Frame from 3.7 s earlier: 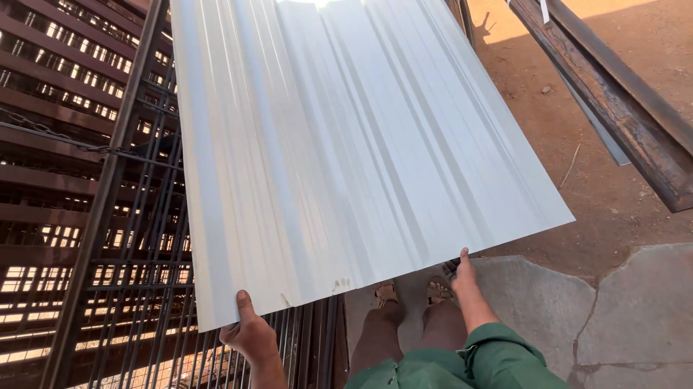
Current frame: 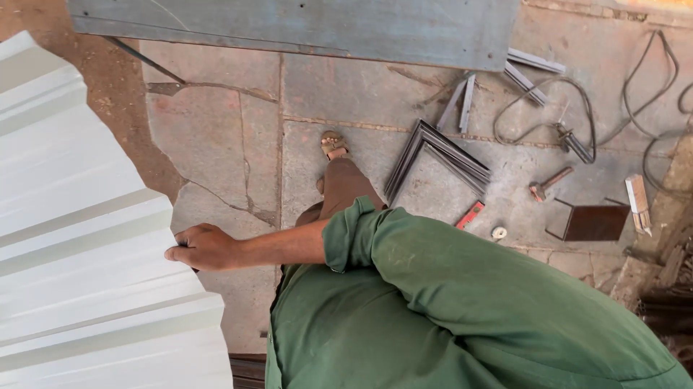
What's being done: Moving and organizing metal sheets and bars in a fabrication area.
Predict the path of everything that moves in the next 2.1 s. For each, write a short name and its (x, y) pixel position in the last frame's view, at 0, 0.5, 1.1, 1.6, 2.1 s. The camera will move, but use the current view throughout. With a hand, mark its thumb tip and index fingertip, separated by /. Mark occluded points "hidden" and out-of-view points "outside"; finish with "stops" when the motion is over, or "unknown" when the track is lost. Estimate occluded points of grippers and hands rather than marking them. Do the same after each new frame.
blue and white corrugated metal sheet: (87, 243) (155, 239) outside (47, 387) outside
right hand: (167, 255)/(191, 264) (169, 200)/(186, 214) (201, 175)/(201, 173) (166, 217)/(190, 206) outside

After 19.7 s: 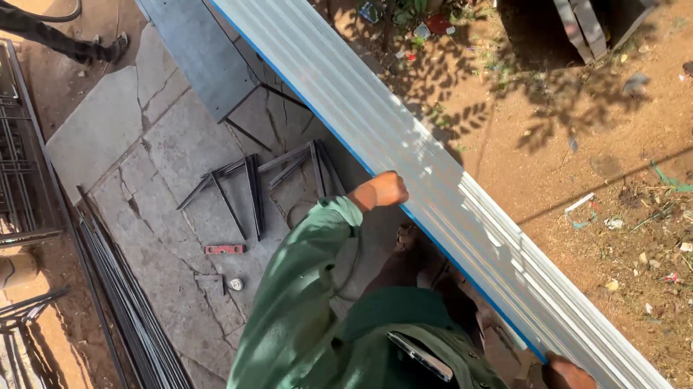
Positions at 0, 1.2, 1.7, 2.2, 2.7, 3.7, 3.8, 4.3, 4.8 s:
blue and white corrugated metal sheet: (428, 178) (432, 163) outside stops
left hand: (395, 197)/(394, 195) (423, 169)/(424, 142) (340, 280)/(328, 269) (327, 263)/(318, 259) (290, 251)/(282, 258) (228, 175)/(227, 184) (220, 169)/(219, 178) (164, 108)/(168, 114) (148, 68)/(151, 76)
right hand: (546, 356)/(546, 347) (579, 272)/(598, 263) (454, 250)/(467, 225) (433, 203)/(435, 176) (432, 166)/(434, 142) (290, 70)/(284, 58) (300, 69)/(297, 58) (267, 38)/(273, 30) outside

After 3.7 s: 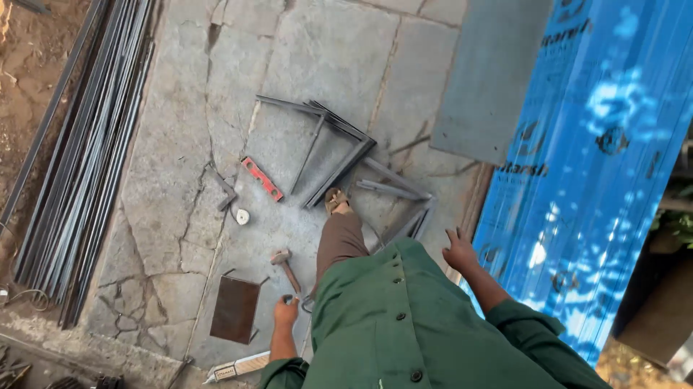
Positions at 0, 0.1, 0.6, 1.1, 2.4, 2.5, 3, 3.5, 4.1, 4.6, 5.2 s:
left hand: (300, 287)/(290, 285) (296, 270)/(287, 270) (288, 145)/(285, 147) (305, 76)/(300, 81) outside outside outside outside outside outside outside
right hand: (444, 245)/(448, 224) (453, 249)/(458, 229) (453, 190)/(463, 179) (464, 29)/(470, 26) outside outside outside outside outside outside outside

